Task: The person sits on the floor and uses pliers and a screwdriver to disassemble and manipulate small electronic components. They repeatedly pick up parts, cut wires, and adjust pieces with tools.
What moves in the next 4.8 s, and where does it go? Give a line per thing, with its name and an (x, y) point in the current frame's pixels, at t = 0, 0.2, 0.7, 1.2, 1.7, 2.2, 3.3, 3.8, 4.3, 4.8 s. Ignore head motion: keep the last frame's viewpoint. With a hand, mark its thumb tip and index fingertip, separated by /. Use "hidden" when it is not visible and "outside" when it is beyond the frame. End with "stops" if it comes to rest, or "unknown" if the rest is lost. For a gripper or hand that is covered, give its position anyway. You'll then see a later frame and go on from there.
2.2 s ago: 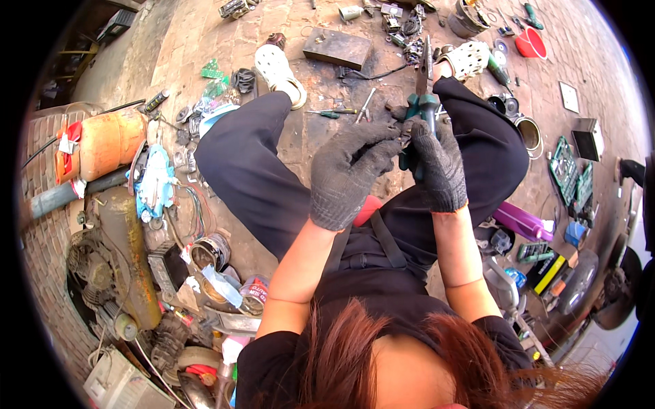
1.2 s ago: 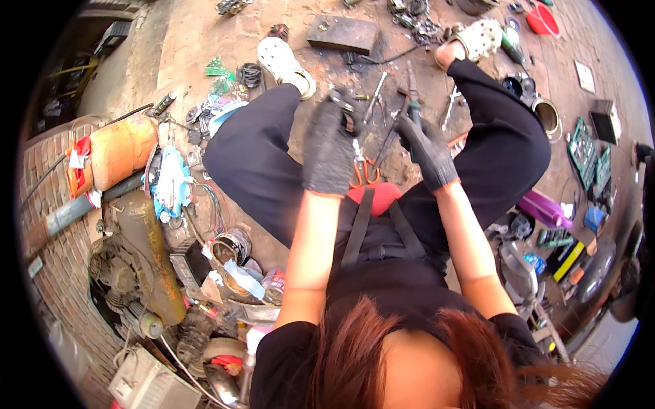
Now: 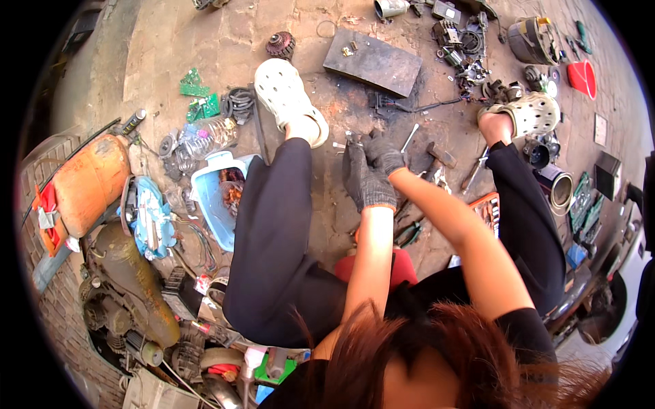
small metal electrical component: (378, 131) (389, 122) (408, 104) (407, 102) stops
small green-handled screwdriver: (348, 146) (394, 119) (427, 83) (428, 82) (417, 83) (416, 86) (415, 86) (409, 85) (408, 86) (414, 87)
left hand: (355, 145)/(355, 136) (378, 121)/(380, 117) (404, 105)/(406, 101) (403, 102)/(406, 99) (403, 101)/(407, 98) (406, 98)/(412, 96) (406, 97)/(413, 93) (409, 97)/(411, 94) (408, 95)/(408, 97) (404, 93)/(410, 93)
right hand: (361, 152)/(365, 135) (407, 128)/(406, 110) (440, 106)/(432, 93) (430, 107)/(423, 96) (419, 105)/(419, 95) (422, 111)/(419, 103) (420, 106)/(417, 98) stops

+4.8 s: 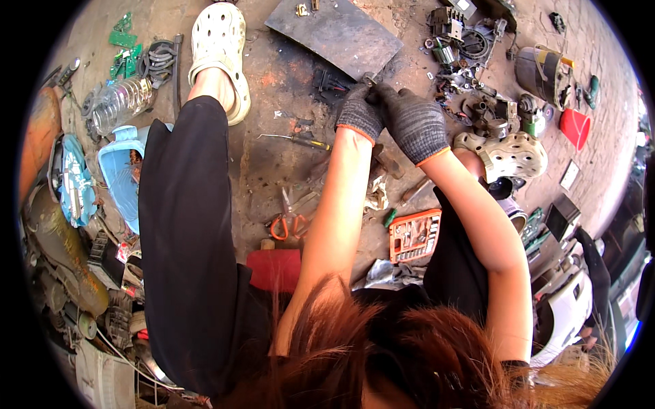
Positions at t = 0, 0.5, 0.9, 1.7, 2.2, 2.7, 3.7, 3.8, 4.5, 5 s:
small metal electrical component: (369, 83) (380, 88) (378, 88) (377, 87) (375, 85) (375, 86) (374, 88) (374, 87) (374, 86) (387, 89)
small green-handled screwdriver: (376, 86) (389, 90) (385, 90) (380, 88) (381, 89) (386, 90) (381, 88) (381, 88) (379, 84) (405, 73)
left hand: (365, 77)/(372, 78) (374, 87)/(376, 85) (376, 88)/(376, 88) (374, 87)/(375, 89) (376, 87)/(387, 83) (374, 88)/(375, 86) (371, 87)/(373, 85) (371, 86)/(373, 85) (381, 80)/(393, 74) (377, 83)/(384, 83)
right hand: (384, 104)/(383, 89) (396, 99)/(393, 83) (393, 103)/(392, 90) (395, 105)/(390, 92) (388, 103)/(387, 91) (397, 96)/(390, 85) (393, 101)/(389, 90) (393, 102)/(388, 92) (385, 92)/(383, 83) (395, 85)/(402, 73)

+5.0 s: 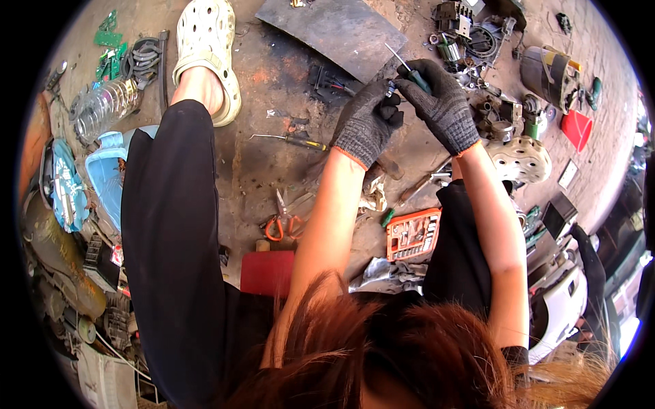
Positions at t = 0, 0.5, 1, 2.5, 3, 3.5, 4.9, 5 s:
small metal electrical component: (390, 88) (376, 75) (370, 84) stops
small green-handled screwdriver: (410, 72) (405, 76) (386, 83) (387, 84) (382, 84) (379, 82) stops
left hand: (379, 81)/(387, 81) (373, 82)/(380, 71) (364, 83)/(368, 81) (371, 85)/(368, 78) (369, 85)/(367, 82) (366, 84)/(366, 80) (371, 80)/(378, 73) (374, 80)/(381, 71)
right hand: (400, 85)/(406, 71) (390, 83)/(389, 86) (395, 96)/(395, 80) (391, 89)/(393, 82) (389, 96)/(390, 82) (384, 92)/(390, 84) (387, 99)/(386, 90) (388, 99)/(386, 88)

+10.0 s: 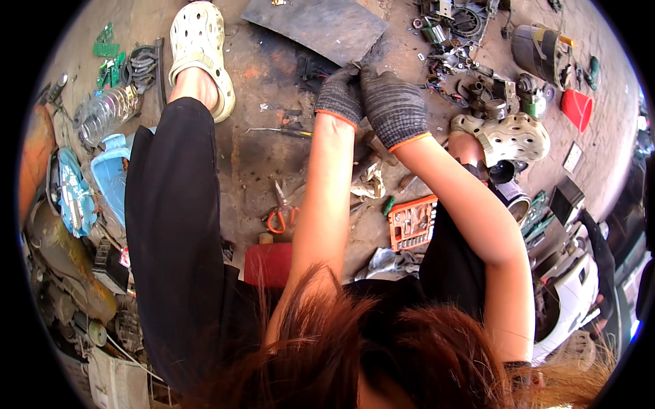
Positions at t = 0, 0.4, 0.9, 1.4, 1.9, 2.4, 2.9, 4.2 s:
small metal electrical component: (356, 66) (351, 66) (353, 67) (428, 192) (354, 384) (328, 401) (319, 391) (311, 394)
small green-handled screwdriver: (360, 69) (379, 88) (417, 136) (480, 242) (397, 385) (364, 399) (364, 395) (344, 389)
left hand: (355, 67)/(359, 64) (351, 64)/(363, 62) (353, 64)/(360, 61) (407, 211)/(425, 179) (344, 386)/(350, 375) (322, 407)/(324, 408) (316, 388)/(325, 387) (303, 398)/(299, 390)
right hand: (371, 87)/(373, 75) (358, 82)/(364, 79) (366, 78)/(373, 74) (416, 276)/(458, 212) (357, 385)/(380, 379) (331, 401)/(331, 387) (328, 397)/(334, 383) (328, 398)/(319, 383)

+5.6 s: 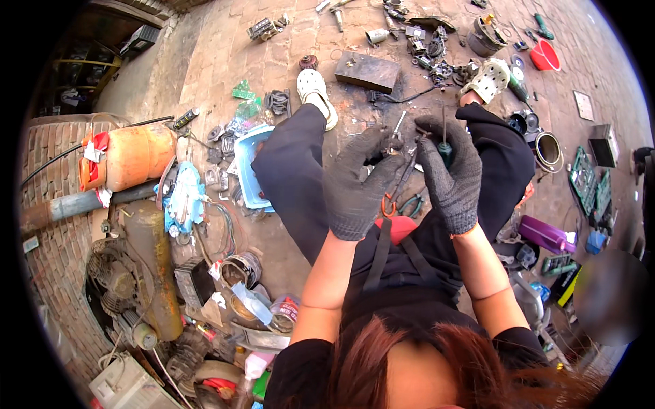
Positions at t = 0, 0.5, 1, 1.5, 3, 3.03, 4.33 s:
small metal electrical component: (394, 146) (410, 142) (403, 152) (400, 136) (371, 81) stops
small green-handled screwdriver: (444, 143) (447, 134) (452, 141) (440, 143) (401, 159) stops
hammer: (406, 176) (406, 176) (406, 176) (406, 176) (420, 163) (421, 164) (395, 100)
left hand: (396, 162)/(382, 130) (406, 163)/(391, 126) (398, 159)/(392, 139) (396, 146)/(393, 131) (369, 81)/(365, 83) (371, 79)/(367, 80) (347, 90)/(350, 92)
right hand: (420, 146)/(420, 127) (431, 139)/(421, 138) (427, 146)/(421, 142) (422, 143)/(426, 132) (409, 167)/(419, 173) (410, 168)/(420, 174) (396, 97)/(391, 109)

